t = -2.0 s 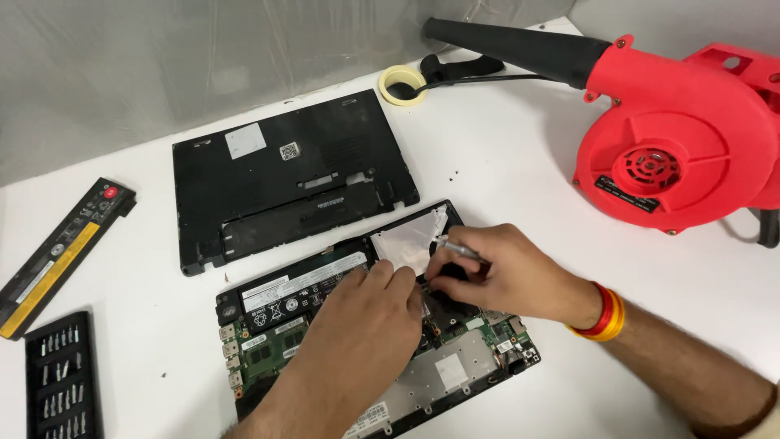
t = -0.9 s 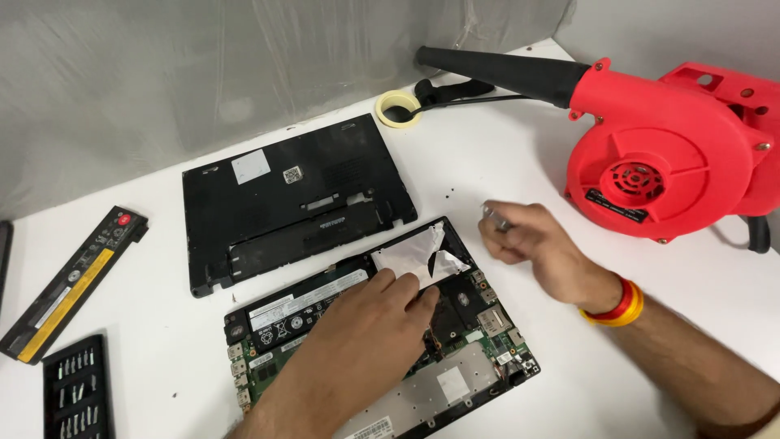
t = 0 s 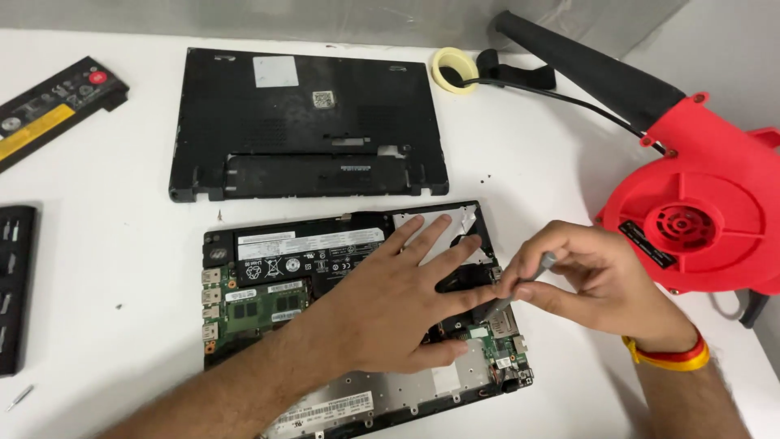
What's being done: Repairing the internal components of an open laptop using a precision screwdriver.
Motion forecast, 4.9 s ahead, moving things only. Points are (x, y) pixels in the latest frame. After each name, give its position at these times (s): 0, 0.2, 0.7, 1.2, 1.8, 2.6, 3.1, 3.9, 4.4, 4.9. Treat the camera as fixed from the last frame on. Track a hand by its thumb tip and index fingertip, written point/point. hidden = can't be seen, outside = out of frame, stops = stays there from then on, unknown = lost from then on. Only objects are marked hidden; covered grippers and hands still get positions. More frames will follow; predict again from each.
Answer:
silver precision screwdriver: (518, 288) (512, 287) (509, 288) (527, 310) (495, 285) (519, 303) (563, 331) (530, 429) outside outside
small screwdriver bit: hidden hidden hidden hidden hidden hidden (553, 309) (497, 392) outside outside
tiny dark screw: hidden hidden hidden hidden hidden hidden hidden outside outside (484, 435)
left hand: (465, 349)/(491, 294) (463, 349)/(490, 292) (462, 360)/(480, 296) (464, 359)/(484, 293) (463, 348)/(480, 284) (465, 344)/(480, 283) (338, 389)/(359, 316) outside outside outside
right hand: (520, 292)/(526, 277) (521, 293)/(522, 282) (514, 294)/(515, 283) (535, 330)/(536, 314) (550, 299)/(519, 282) (527, 318)/(549, 317) (582, 346)/(561, 378) outside outside outside

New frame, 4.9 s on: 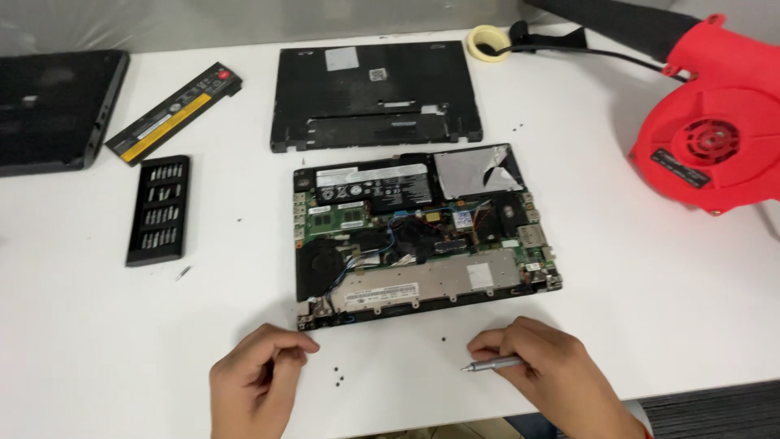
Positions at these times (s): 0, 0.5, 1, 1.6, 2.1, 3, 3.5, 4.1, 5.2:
silver precision screwdriver: (494, 363) (665, 250) (698, 306) (463, 362) (463, 361) (525, 323) (493, 325) (513, 317) (523, 349)
small screwdriver bit: (466, 370) (652, 220) (548, 289) (434, 365) (434, 362) (461, 334) (445, 342) (462, 342) (460, 373)
tiny dark screw: (510, 332) (553, 299) (595, 268) stops
tiny dark screw: (444, 339) (444, 339) (444, 339) (444, 339) (444, 339) (444, 339) (444, 339) (456, 344) (449, 376)
left hand: (289, 349)/(308, 350) (297, 350)/(312, 355) (304, 345)/(321, 351) (307, 362)/(321, 346) (379, 368)/(371, 311) (306, 350)/(310, 339) (314, 348)/(317, 332) (335, 368)/(347, 353) (451, 382)/(443, 371)
right hand: (494, 363)/(493, 345) (617, 267)/(668, 289) (612, 311)/(658, 342) (452, 366)/(453, 340) (450, 364)/(457, 341) (551, 318)/(524, 309) (526, 307)/(498, 319) (562, 292)/(526, 309) (574, 334)/(534, 343)

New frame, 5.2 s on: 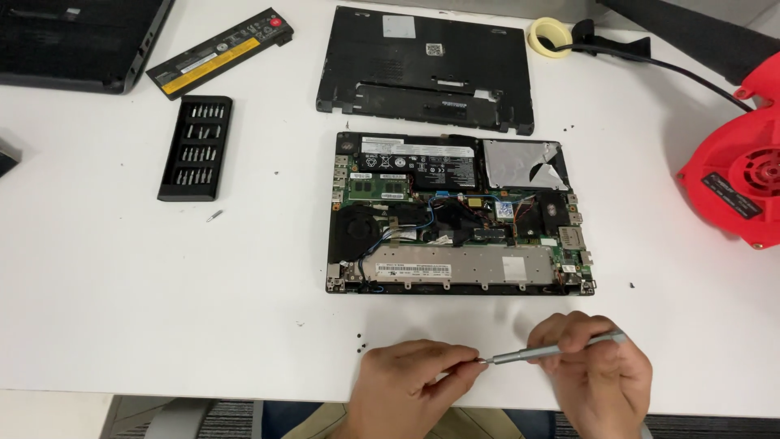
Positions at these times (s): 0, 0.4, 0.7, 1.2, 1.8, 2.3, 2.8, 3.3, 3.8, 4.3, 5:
silver precision screwdriver: (555, 349) (552, 349) (552, 353) (554, 357) (551, 349) (550, 342) (557, 330) (537, 351) (531, 355) (542, 354) (586, 286)
small screwdriver bit: (485, 361) (484, 358) (483, 358) (485, 354) (482, 351) (481, 348) (490, 334) (482, 369) (481, 371) (488, 374) (520, 285)
tiny dark screw: (480, 361) (478, 359) (477, 358) (475, 355) (470, 355) (467, 355) (468, 372) (468, 372) (462, 377) (467, 380) (507, 285)
left hand: (479, 367)/(472, 356) (477, 368)/(470, 357) (476, 367)/(469, 356) (473, 363)/(467, 353) (473, 360)/(466, 350) (476, 362)/(468, 342) (473, 359)/(466, 334) (455, 358)/(460, 344) (455, 359)/(460, 342) (454, 360)/(459, 345) (463, 364)/(464, 354)
right hand: (614, 343)/(567, 345) (605, 346)/(560, 345) (599, 357)/(557, 352) (566, 354)/(562, 350) (581, 346)/(557, 340) (567, 329)/(559, 328) (584, 315)/(568, 319) (547, 340)/(538, 341) (536, 344)/(531, 344) (557, 342)/(541, 339) (611, 278)/(600, 271)

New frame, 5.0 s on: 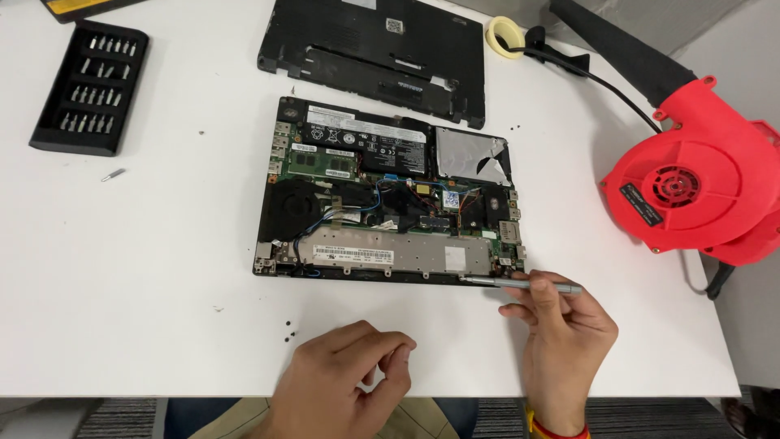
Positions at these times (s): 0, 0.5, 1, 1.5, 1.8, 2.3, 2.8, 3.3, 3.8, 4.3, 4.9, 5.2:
silver precision screwdriver: (522, 284) (523, 282) (527, 283) (522, 282) (522, 281) (521, 281) (552, 287) (543, 289) (490, 292) (491, 288) (504, 343) (499, 341)
small screwdriver bit: (463, 279) (464, 279) (469, 279) (466, 278) (468, 278) (468, 276) (472, 281) (472, 281) (463, 279) (468, 282) (470, 321) (469, 321)
left hand: (403, 357)/(404, 347) (402, 366)/(404, 353) (403, 364)/(404, 351) (405, 365)/(405, 355) (445, 339)/(436, 305) (442, 332)/(453, 278) (436, 332)/(452, 278) (447, 332)/(453, 275) (444, 330)/(444, 279) (436, 334)/(450, 280) (463, 324)/(466, 300) (464, 339)/(472, 314)
right hand: (545, 278)/(535, 271) (546, 276)/(534, 270) (548, 277)/(537, 271) (541, 277)/(531, 269) (540, 277)/(531, 270) (538, 279)/(529, 272) (574, 283)/(559, 276) (569, 281)/(544, 274) (472, 293)/(480, 267) (481, 292)/(486, 280) (482, 322)/(490, 311) (484, 327)/(489, 312)

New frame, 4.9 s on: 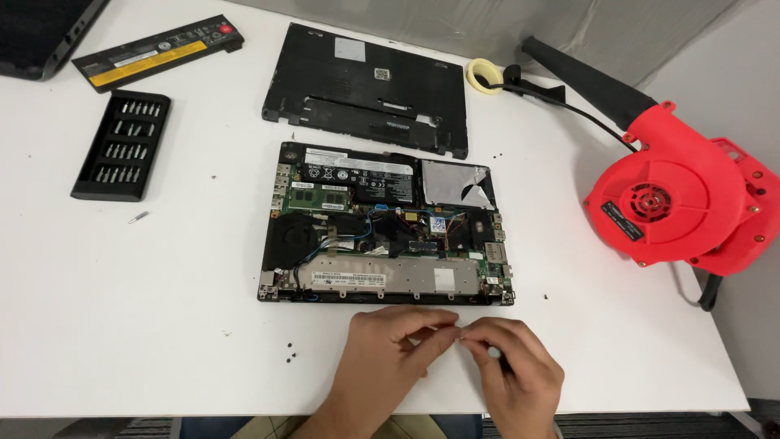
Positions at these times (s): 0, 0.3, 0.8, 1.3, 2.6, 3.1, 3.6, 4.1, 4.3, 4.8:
silver precision screwdriver: (494, 352) (489, 351) (595, 383) (506, 348) (496, 343) (507, 327) (494, 320) (532, 301) (511, 269) (492, 286)
small screwdriver bit: (459, 333) (460, 334) (453, 331) (443, 319) (447, 329) (450, 328) (437, 323) (483, 319) hidden hidden
left hand: (451, 335)/(454, 313) (454, 350)/(461, 326) (438, 328)/(449, 325) (424, 314)/(420, 293) (436, 327)/(431, 309) (445, 334)/(436, 320) (447, 342)/(440, 318) (441, 344)/(440, 323) (442, 350)/(444, 328) (442, 347)/(447, 331)
right hand: (473, 334)/(478, 323) (475, 339)/(477, 324) (636, 369)/(573, 373) (506, 360)/(504, 341) (497, 354)/(503, 336) (505, 321)/(507, 324) (498, 315)/(493, 320) (542, 302)/(521, 290) (508, 282)/(510, 250) (494, 296)/(493, 271)

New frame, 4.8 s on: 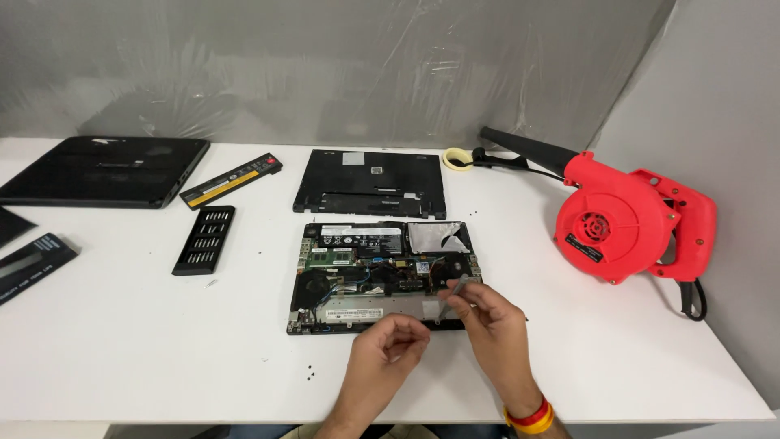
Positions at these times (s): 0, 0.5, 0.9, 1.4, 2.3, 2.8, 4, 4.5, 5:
left hand: (422, 345)/(424, 333) (422, 352)/(425, 339) (423, 348)/(424, 337) (447, 278)/(436, 255) (455, 290)/(457, 276) (441, 285)/(451, 256) (452, 288)/(447, 266) (460, 293)/(464, 272) (449, 286)/(460, 275)
right hand: (456, 302)/(453, 284) (453, 307)/(449, 292) (450, 302)/(448, 287) (448, 309)/(446, 301) (450, 309)/(449, 296) (447, 309)/(443, 290) (443, 318)/(443, 298) (443, 309)/(442, 300) (450, 311)/(444, 293)

